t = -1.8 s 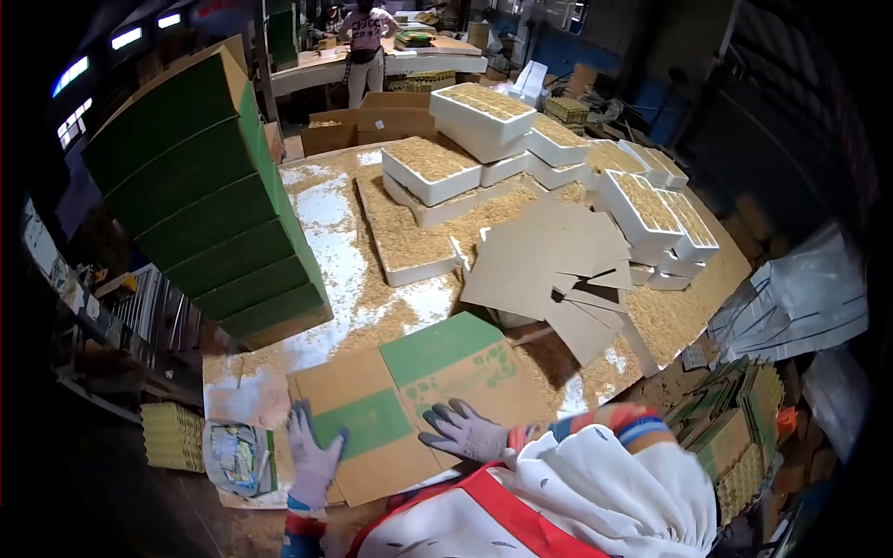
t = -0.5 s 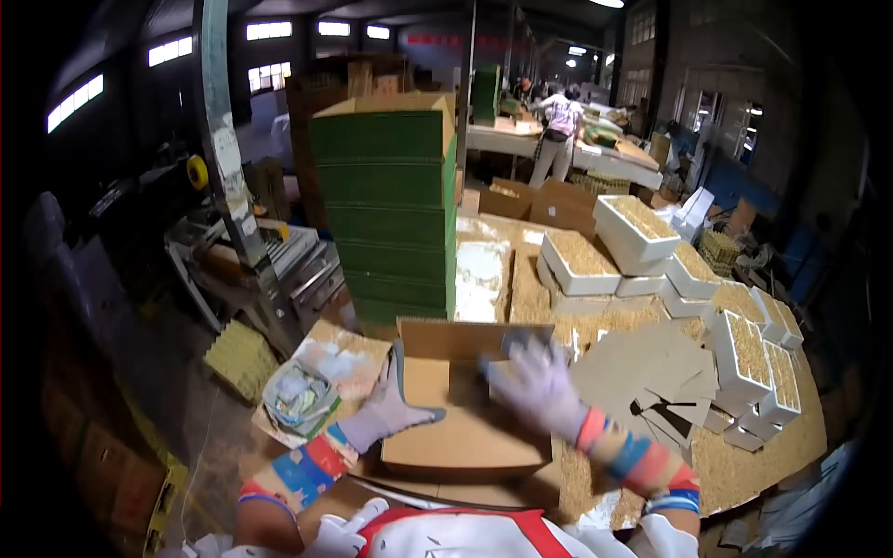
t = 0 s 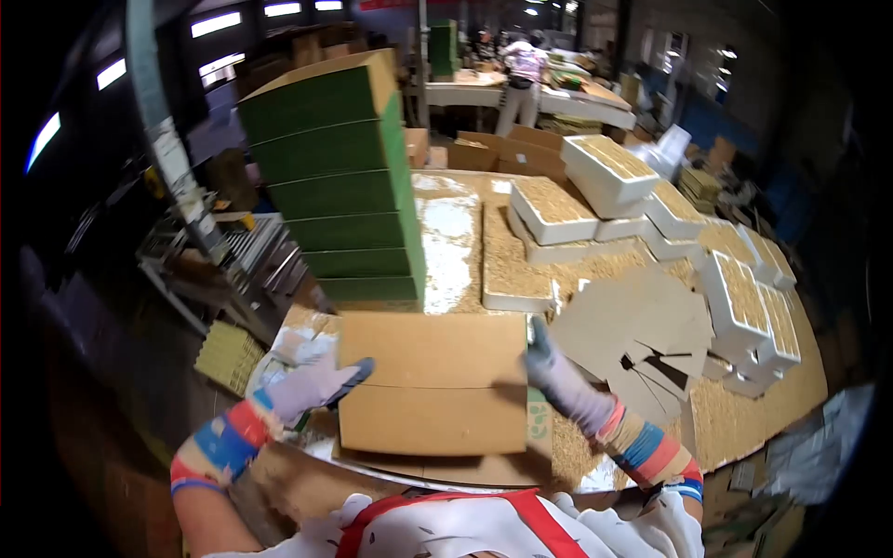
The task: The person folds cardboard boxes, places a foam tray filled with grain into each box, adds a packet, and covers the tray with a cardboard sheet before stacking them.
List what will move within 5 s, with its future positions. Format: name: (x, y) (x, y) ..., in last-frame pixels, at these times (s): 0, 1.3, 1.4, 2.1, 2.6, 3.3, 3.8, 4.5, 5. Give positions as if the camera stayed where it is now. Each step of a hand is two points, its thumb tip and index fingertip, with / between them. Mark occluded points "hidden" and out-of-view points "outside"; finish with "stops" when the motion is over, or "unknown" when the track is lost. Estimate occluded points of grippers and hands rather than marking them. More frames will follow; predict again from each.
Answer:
green and brown cardboard box: (433, 386) (441, 352) (437, 371) (438, 361) (442, 350) (442, 350) (438, 350) (447, 355) (507, 13)
white foam tray of grain: (608, 173) (477, 214) (425, 249) (403, 345) (427, 355) (435, 357) (435, 357) hidden hidden
cardboard sheet: (614, 321) (614, 321) (614, 321) (614, 321) (614, 321) (628, 293) (441, 336) (455, 362) hidden
left hand: (373, 377)/(369, 363) (382, 329)/(375, 303) (377, 326)/(371, 304) (358, 333)/(360, 323) (276, 385)/(266, 382) (366, 350)/(363, 328) (364, 339)/(364, 321) (413, 365)/(393, 345) (240, 130)/(221, 114)
right hand: (512, 364)/(530, 323) (521, 274)/(518, 200) (489, 315)/(484, 236) (454, 389)/(437, 369) (455, 358)/(456, 320) (597, 325)/(593, 300) (495, 345)/(471, 336) (495, 370)/(500, 363) (589, 68)/(556, 57)

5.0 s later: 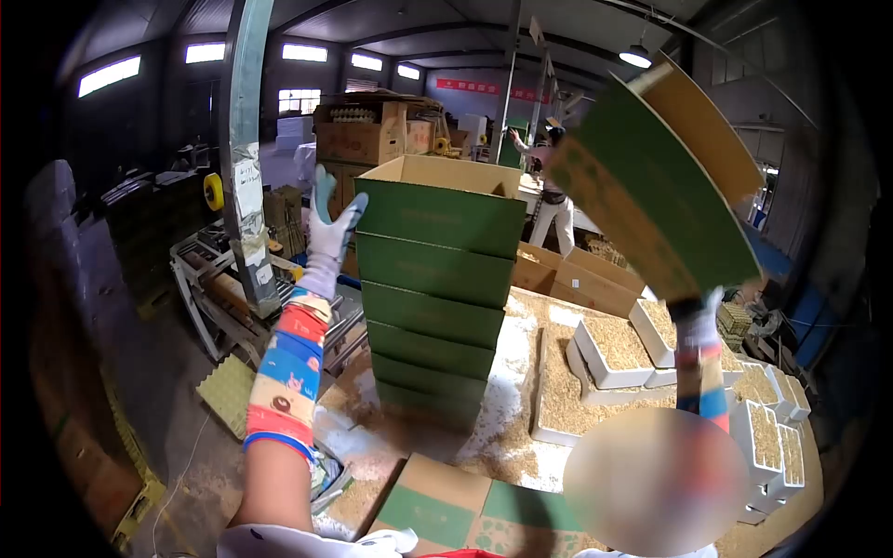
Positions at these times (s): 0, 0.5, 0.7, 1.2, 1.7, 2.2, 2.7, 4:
green and brown cardboard box: (663, 181) (459, 154) (468, 147) (452, 172) hidden hidden hidden hidden
green and brown cardboard box: (474, 513) (474, 513) (474, 513) (474, 513) (478, 515) (482, 517) (494, 518) (467, 492)
stack of green boxes: (435, 286) (427, 293) (443, 287) (439, 266) (430, 271) (428, 285) stops
left hand: (351, 206)/(332, 176) (377, 240)/(374, 215) (384, 240)/(373, 222) (407, 192)/(395, 185) (403, 193)/(386, 185) (443, 509)/(464, 476) outside/(454, 537) (424, 473)/(404, 458)
right hand: (715, 255)/(687, 234) (565, 222)/(557, 207) (472, 417)/(500, 375) (441, 348)/(460, 337) (451, 335)/(464, 318) (495, 503)/(514, 473) outside/(539, 550) (533, 515)/(542, 490)

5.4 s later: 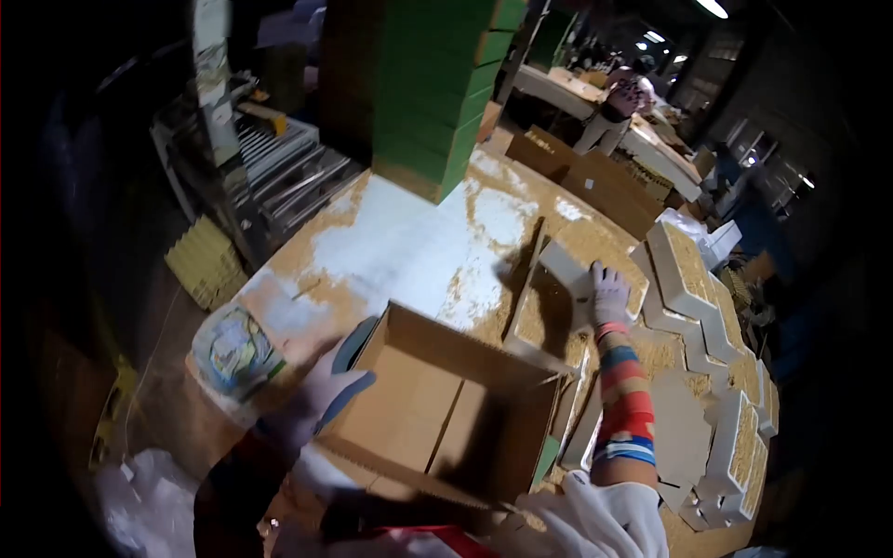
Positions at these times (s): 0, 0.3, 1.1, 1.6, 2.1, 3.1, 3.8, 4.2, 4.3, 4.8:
green and brown cardboard box: (444, 409) (447, 409) (438, 405) (438, 405) (438, 405) (433, 409) (404, 240) stops
green and brown cardboard box: hidden hidden hidden hidden hidden (397, 500) (397, 500) (424, 440) (434, 449) (428, 433)
white foam tray of grain: (593, 272) (539, 299) (419, 394) (429, 415) (429, 415) hidden hidden hidden hidden hidden
cardboard sheet: (681, 418) hidden hidden (661, 428) (615, 436) (432, 429) (392, 229) (401, 232) stops
left hand: (370, 378)/(372, 328) (383, 362)/(391, 317) (239, 348)/(239, 331) (234, 323)/(231, 317) (354, 399)/(371, 348) (379, 404)/(360, 351) (353, 469)/(373, 445) (345, 500)/(371, 465) (349, 467)/(380, 439) (360, 382)/(386, 338)
right hand: (595, 288)/(598, 263) (551, 412)/(606, 342) (416, 457)/(440, 399) (611, 437)/(648, 418) (615, 418)/(619, 394) (491, 457)/(495, 444) (458, 267)/(467, 262) (438, 523)/(431, 494) (458, 502)/(465, 483) outside

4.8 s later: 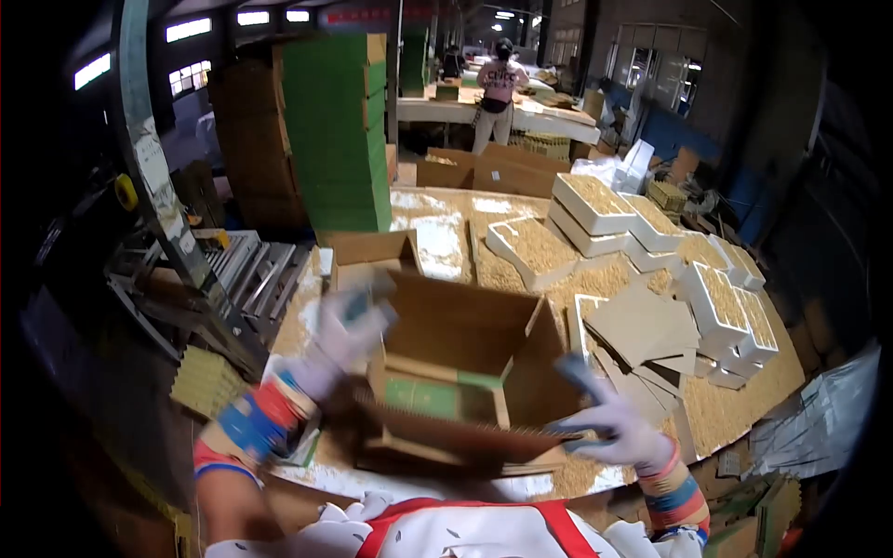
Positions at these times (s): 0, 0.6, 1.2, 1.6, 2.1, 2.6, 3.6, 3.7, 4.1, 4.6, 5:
green and brown cardboard box: (460, 370) (445, 405) (447, 376) (443, 378) (455, 372) (439, 404) (459, 379) (459, 379) (459, 379) (456, 374) (448, 384)
white foam tray of grain: (532, 251) (532, 251) (532, 251) (528, 245) (515, 284) (462, 324) (456, 389) (455, 389) (455, 389) hidden hidden
cardboard sheet: (639, 324) (639, 324) (639, 324) (639, 324) (639, 324) (639, 324) (639, 324) (639, 324) (616, 316) (453, 379) (442, 377)
left hand: (403, 344)/(406, 313) (407, 384)/(356, 324) (393, 378)/(385, 347) (393, 366)/(377, 348) (396, 373)/(393, 340) (388, 371)/(376, 340) (285, 397)/(275, 392) (281, 397)/(280, 391) (403, 359)/(401, 331) (438, 396)/(434, 357) (433, 399)/(431, 373)
right hand: (545, 453)/(526, 414) (500, 402)/(501, 386) (539, 400)/(527, 367) (512, 256)/(514, 250) (523, 322)/(513, 290) (518, 395)/(507, 332) (502, 357)/(505, 328) (562, 317)/(580, 302) (609, 321)/(611, 314) (513, 372)/(493, 371) (463, 403)/(451, 355)

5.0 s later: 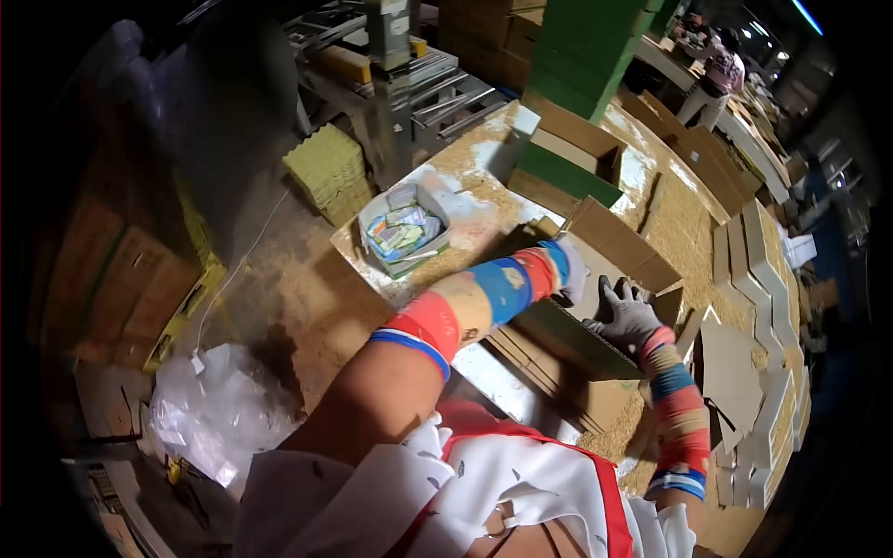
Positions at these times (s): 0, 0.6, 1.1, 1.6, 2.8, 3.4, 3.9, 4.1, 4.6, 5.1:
green and brown cardboard box: (593, 296) (596, 297) (595, 300) (593, 294) (584, 137) stops
green and brown cardboard box: hidden hidden hidden (548, 361) (548, 361) (546, 294) (643, 252) (639, 296) (637, 298) (650, 322)
small colorful packet: hidden hidden (577, 206) (596, 287) hidden hidden hidden (572, 130) stops
cardboard sheet: (593, 286) (587, 295) (587, 295) (589, 310) (582, 132) stops
left hand: (571, 300)/(579, 276) (455, 203)/(441, 185) (540, 227)/(545, 214) (544, 286)/(528, 254) (542, 207)/(527, 177) (560, 299)/(565, 291) (601, 191)/(603, 142) (619, 265)/(637, 230) (607, 310)/(626, 298) (610, 278)/(639, 211)
right hand: (596, 322)/(613, 273) (672, 360)/(670, 339) (682, 356)/(663, 339) (631, 334)/(631, 321) (633, 206)/(636, 200) (630, 348)/(635, 314) (666, 391)/(678, 358) (645, 367)/(643, 319) (642, 387)/(634, 359) (693, 288)/(721, 268)

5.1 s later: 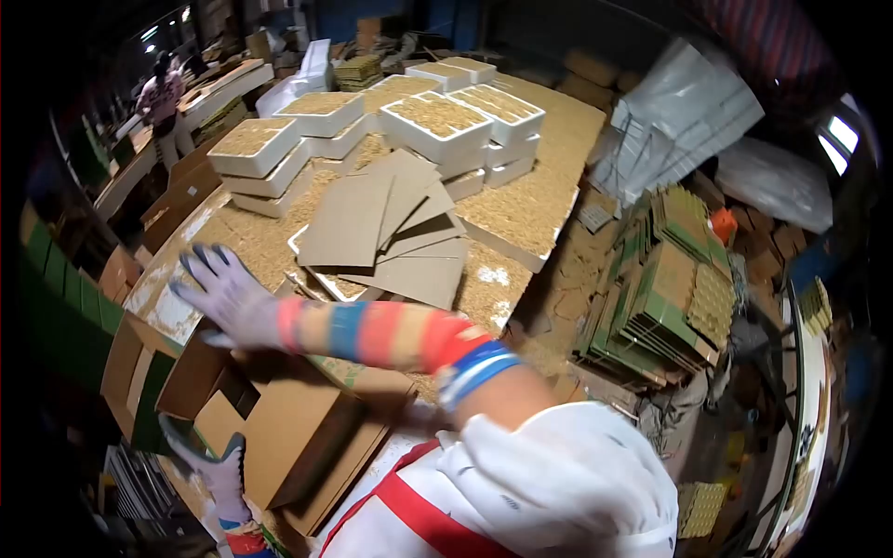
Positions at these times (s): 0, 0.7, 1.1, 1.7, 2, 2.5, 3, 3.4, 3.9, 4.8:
green and brown cardboard box: (258, 412) (263, 414) (255, 413) (237, 410) (240, 421) (280, 441) (261, 438) (250, 419) (250, 419) (258, 428)
white foam tray of grain: (254, 145) (254, 145) (254, 145) (238, 157) (160, 285) (217, 440) (255, 447) (250, 439) (253, 435) hidden
cardboard sheet: (346, 220) (346, 220) (346, 220) (346, 220) (346, 220) (346, 220) (346, 220) (346, 220) (334, 216) (261, 430)
left hand: (232, 440)/(166, 419) (234, 493)/(215, 482) (213, 458)/(190, 446) (215, 461)/(193, 449) (210, 452)/(189, 439) (207, 454)/(204, 444) (213, 473)/(205, 462) (250, 556)/outside (235, 461)/(193, 444) (255, 446)/(235, 426)
right hand: (220, 355)/(197, 317) (331, 417)/(299, 354) (246, 245)/(232, 221) (245, 173)/(225, 159) (219, 291)/(157, 257) (278, 432)/(213, 429) (298, 441)/(273, 444) (261, 437)/(239, 409) (319, 248)/(324, 239) (328, 393)/(301, 395)

